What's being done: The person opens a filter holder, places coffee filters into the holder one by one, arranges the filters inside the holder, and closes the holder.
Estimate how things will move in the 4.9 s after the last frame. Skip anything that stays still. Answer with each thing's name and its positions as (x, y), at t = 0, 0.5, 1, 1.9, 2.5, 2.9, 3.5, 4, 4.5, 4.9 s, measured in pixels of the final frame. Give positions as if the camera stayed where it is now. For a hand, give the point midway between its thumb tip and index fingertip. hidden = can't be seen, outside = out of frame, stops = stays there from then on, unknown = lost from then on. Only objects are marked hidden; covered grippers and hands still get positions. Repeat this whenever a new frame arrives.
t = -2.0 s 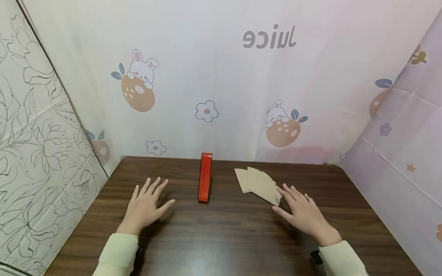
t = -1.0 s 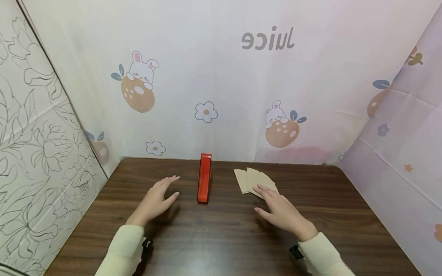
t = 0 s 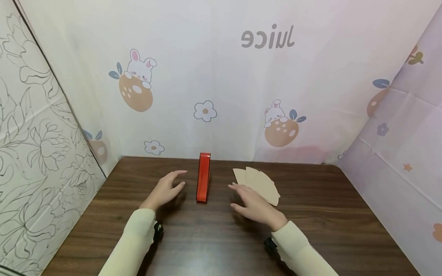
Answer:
left hand: (192, 178) (195, 175) (201, 171) (206, 167) stops
right hand: (237, 196) (227, 196) (220, 192) (212, 188) (209, 185) (208, 184) (206, 185) stops

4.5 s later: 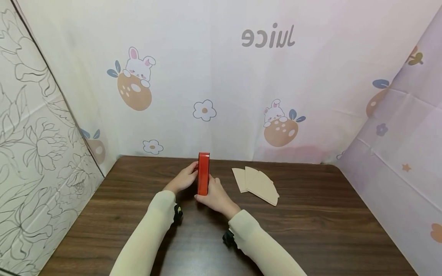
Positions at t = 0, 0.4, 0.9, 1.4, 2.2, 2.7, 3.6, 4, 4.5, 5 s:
orange filter holder with translucent lid: (203, 176) (204, 177) (205, 179) (207, 180) (210, 184) (212, 186) (216, 192) (218, 195) (217, 195) (219, 198)
left hand: (207, 166) (208, 168) (208, 170) (209, 172) (210, 177) (209, 183) (213, 188) (213, 192) (213, 194) (214, 198)
right hand: (205, 186) (206, 188) (207, 190) (210, 195) (217, 198) (224, 199) (231, 204) (234, 205) (234, 202) (238, 206)

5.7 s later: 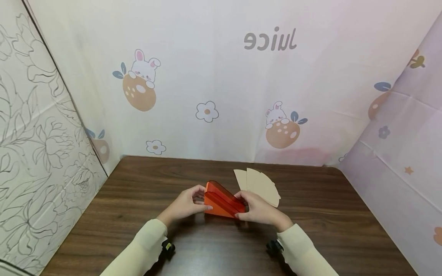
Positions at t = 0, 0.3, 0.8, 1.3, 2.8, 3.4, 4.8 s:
orange filter holder with translucent lid: (222, 202) (224, 205) (225, 207) (225, 210) stops
left hand: (217, 203) (218, 205) (218, 209) (219, 212) stops
right hand: (241, 209) (242, 211) (244, 215) (244, 217) (245, 218) (243, 214) (222, 204)

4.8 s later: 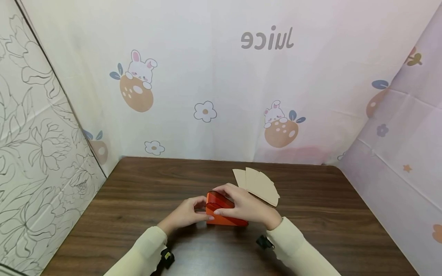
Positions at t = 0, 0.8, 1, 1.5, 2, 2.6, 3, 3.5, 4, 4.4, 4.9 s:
right hand: (220, 204) (218, 201) (218, 201) (218, 201) (221, 201) (232, 199) (239, 198) (250, 197) (259, 197) (268, 199) (272, 200)

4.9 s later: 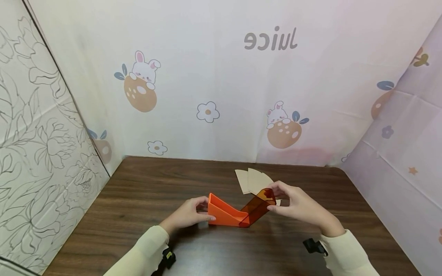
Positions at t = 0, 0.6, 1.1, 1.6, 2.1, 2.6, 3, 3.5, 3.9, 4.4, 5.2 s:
right hand: (274, 201) (280, 204) (283, 206) (285, 207) (285, 207) (285, 203) (286, 199) (287, 193) (287, 187) (286, 182) (284, 179)

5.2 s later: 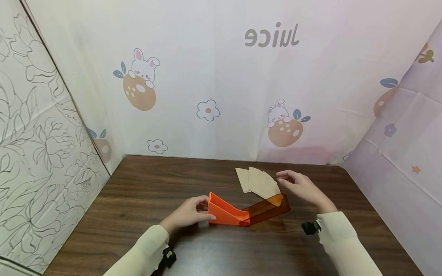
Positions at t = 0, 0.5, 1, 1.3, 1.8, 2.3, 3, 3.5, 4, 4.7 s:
right hand: (285, 179) (284, 179) (282, 183) (282, 185) (280, 187) (279, 189) (278, 189) (280, 188) (282, 186) (284, 184)

